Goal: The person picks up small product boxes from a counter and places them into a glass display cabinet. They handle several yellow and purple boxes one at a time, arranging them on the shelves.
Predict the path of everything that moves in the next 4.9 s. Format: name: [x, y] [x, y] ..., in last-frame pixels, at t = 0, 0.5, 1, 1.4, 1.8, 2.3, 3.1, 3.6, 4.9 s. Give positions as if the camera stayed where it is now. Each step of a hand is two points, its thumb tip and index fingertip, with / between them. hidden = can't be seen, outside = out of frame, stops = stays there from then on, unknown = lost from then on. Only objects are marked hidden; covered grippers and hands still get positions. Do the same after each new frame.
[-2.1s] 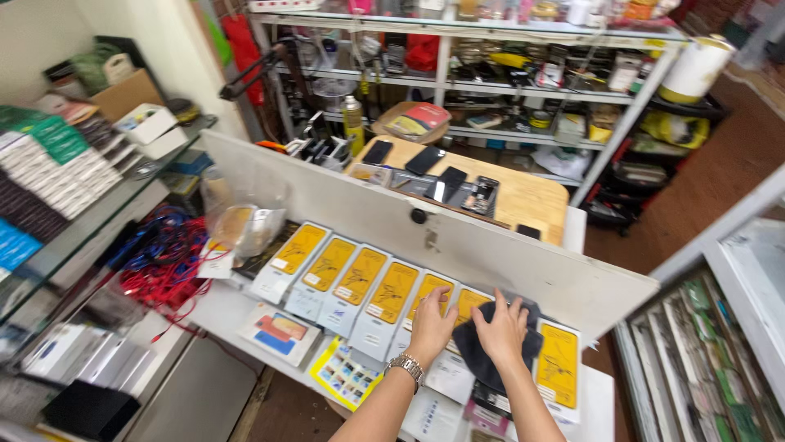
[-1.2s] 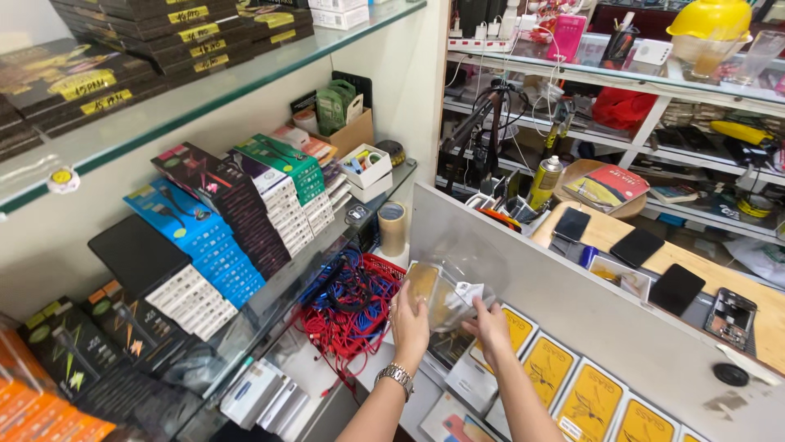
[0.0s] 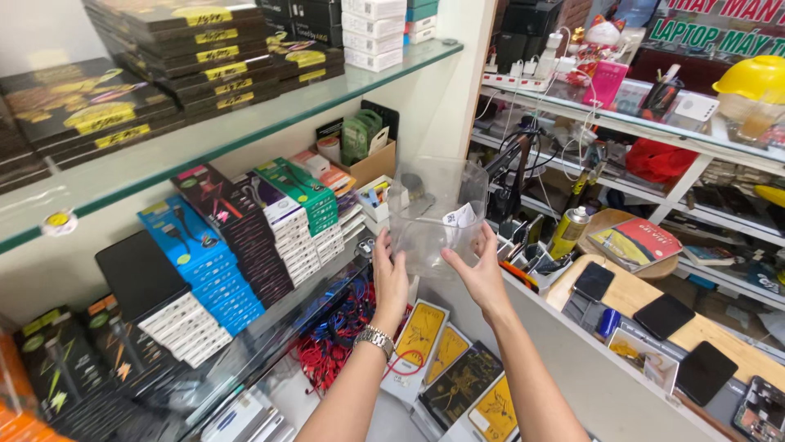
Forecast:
clear plastic container: [437, 219] [442, 193] [441, 181] stops
stack of yellow and white screen protector boxes: [415, 347] [415, 347] [415, 347] [415, 347] [415, 347] [417, 336] [432, 332] [432, 330] [430, 321]
tangle of red and blue cables: [337, 338] [337, 338] [337, 338] [354, 331] [356, 330] [359, 316] stops
left hand: [400, 253]/[384, 229] [418, 225]/[402, 201] [407, 257]/[411, 249] [414, 354]/[412, 339] [342, 337]/[340, 325] [391, 326]/[393, 318] [416, 326]/[420, 340] [418, 323]/[417, 320] [421, 314]/[407, 323]
right hand: [443, 253]/[484, 222] [449, 227]/[484, 202] [454, 253]/[477, 238] [451, 328]/[457, 321] [448, 344]/[455, 340] [429, 354]/[443, 354] [421, 345]/[441, 354] [414, 346]/[435, 362] [441, 333]/[441, 351]

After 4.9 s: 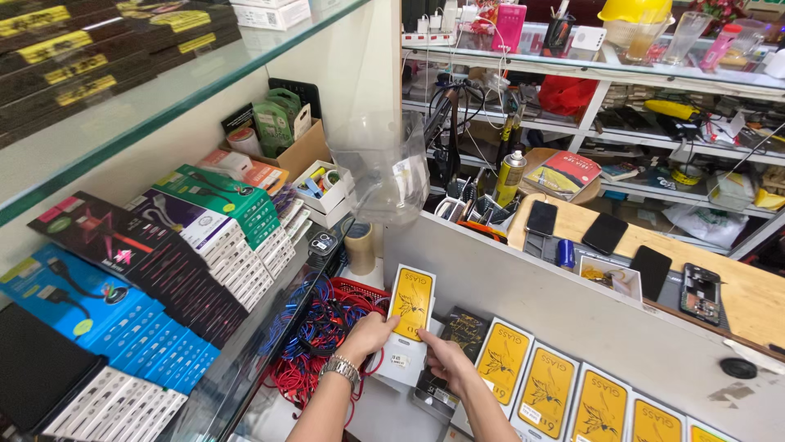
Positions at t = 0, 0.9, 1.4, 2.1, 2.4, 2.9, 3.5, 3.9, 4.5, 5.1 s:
stack of yellow and white screen protector boxes: [407, 322] outside outside hidden hidden hidden hidden outside outside outside
left hand: [397, 319]/[384, 331] [526, 435]/outside outside outside unknown
right hand: [421, 331]/[426, 349] [569, 435]/[536, 429] outside outside unknown

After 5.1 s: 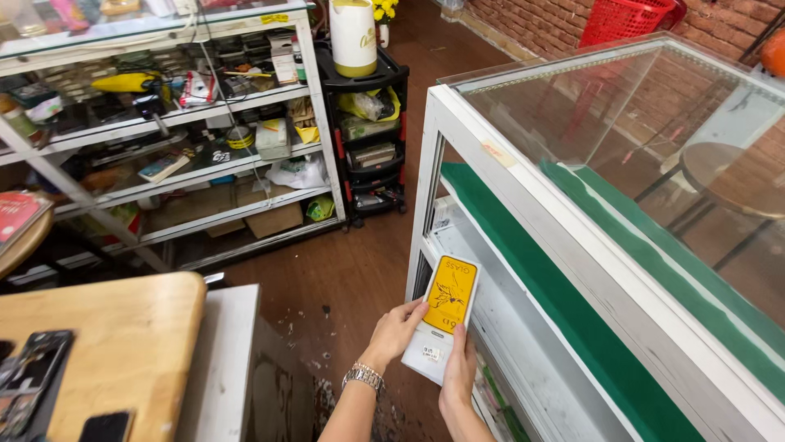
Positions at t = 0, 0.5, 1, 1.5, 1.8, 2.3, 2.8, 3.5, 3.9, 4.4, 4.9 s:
stack of yellow and white screen protector boxes: [443, 316] [456, 277] [442, 250] [433, 227] [433, 218] [438, 220] [447, 219] stops
left hand: [426, 305]/[422, 301] [442, 269]/[443, 268] [433, 265]/[426, 264] [420, 242]/[406, 237] [427, 246]/[419, 233] [429, 247]/[425, 233] [435, 281]/[437, 272] [455, 281]/[452, 267] [417, 270]/[421, 264] [376, 275]/[384, 268] [331, 436]/[343, 410]
right hand: [464, 329]/[456, 325] [466, 299]/[459, 299] [467, 270]/[467, 274] [465, 236]/[473, 246] [461, 238]/[475, 246] [468, 241]/[475, 247] [481, 266]/[473, 272] [476, 252]/[477, 252] [446, 267]/[445, 266] [413, 268]/[404, 262] [384, 381]/[365, 363]

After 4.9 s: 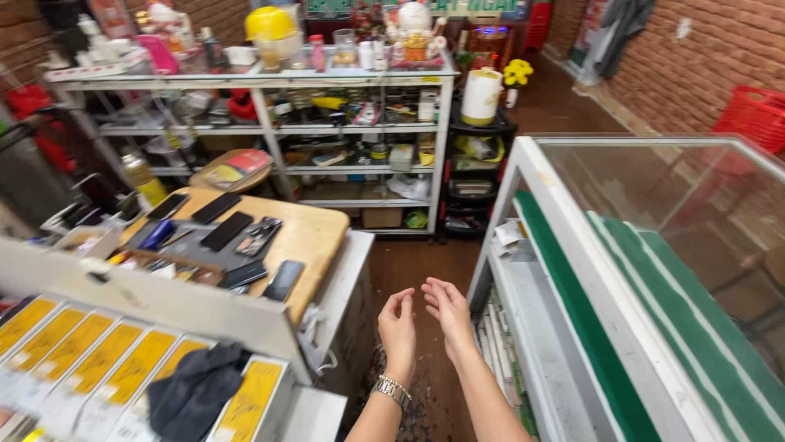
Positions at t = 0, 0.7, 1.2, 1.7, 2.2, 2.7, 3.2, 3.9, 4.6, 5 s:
stack of black and gold screen protector boxes: hidden hidden outside outside outside outside [6, 371] [25, 368] outside outside
left hand: [408, 296]/[415, 291] [247, 385]/[259, 375] outside outside outside outside outside/[13, 364] [9, 356]/[28, 368] outside outside
right hand: [437, 285]/[429, 280] [290, 361]/[285, 353] [134, 426]/[135, 419] outside/[0, 439] outside outside outside [10, 330]/[48, 349] outside outside

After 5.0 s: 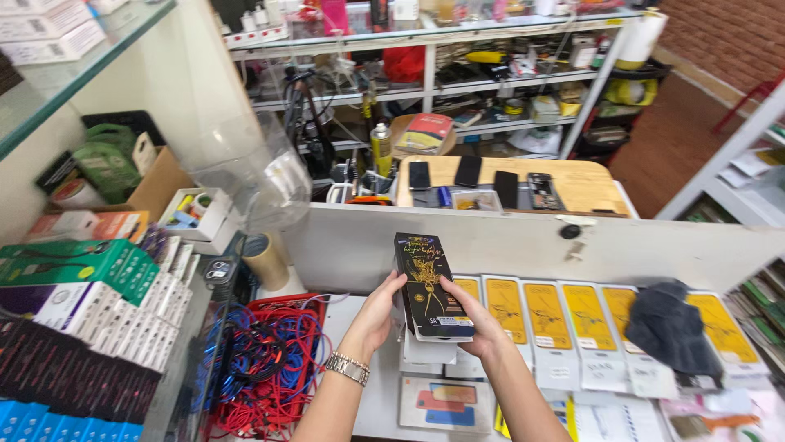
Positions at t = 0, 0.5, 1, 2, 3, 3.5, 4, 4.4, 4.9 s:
stack of black and gold screen protector boxes: [430, 290] [613, 332] outside outside outside outside outside outside outside
left hand: [401, 274]/[401, 271] [605, 321]/[585, 297] outside outside outside outside outside outside/[782, 237] outside/[780, 214]
right hand: [445, 280]/[428, 289] [639, 329]/[606, 328] outside outside outside outside outside outside outside

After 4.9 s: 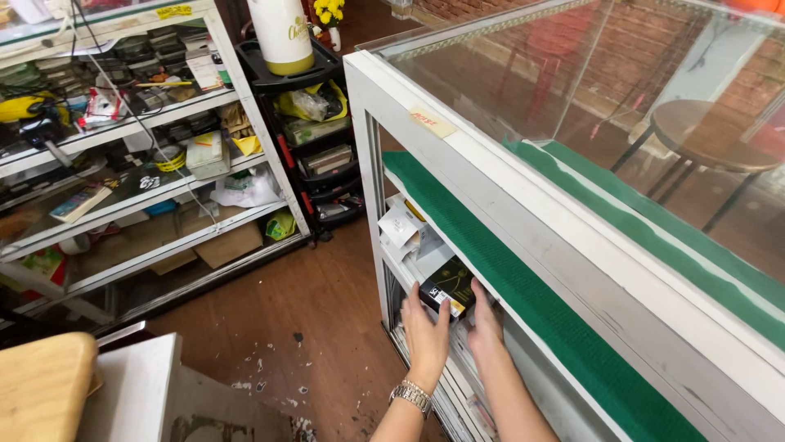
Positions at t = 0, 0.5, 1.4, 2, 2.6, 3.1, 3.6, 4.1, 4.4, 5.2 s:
stack of black and gold screen protector boxes: [449, 287] [441, 279] [431, 243] [431, 243] [431, 243] [431, 243] hidden hidden hidden hidden
left hand: [444, 301]/[412, 283] [442, 283]/[415, 265] [384, 271]/[391, 265] [371, 293]/[383, 281] outside unknown
right hand: [472, 282]/[485, 281] [467, 277]/[464, 276] [410, 271]/[418, 261] [404, 289]/[408, 273] outside outside unknown

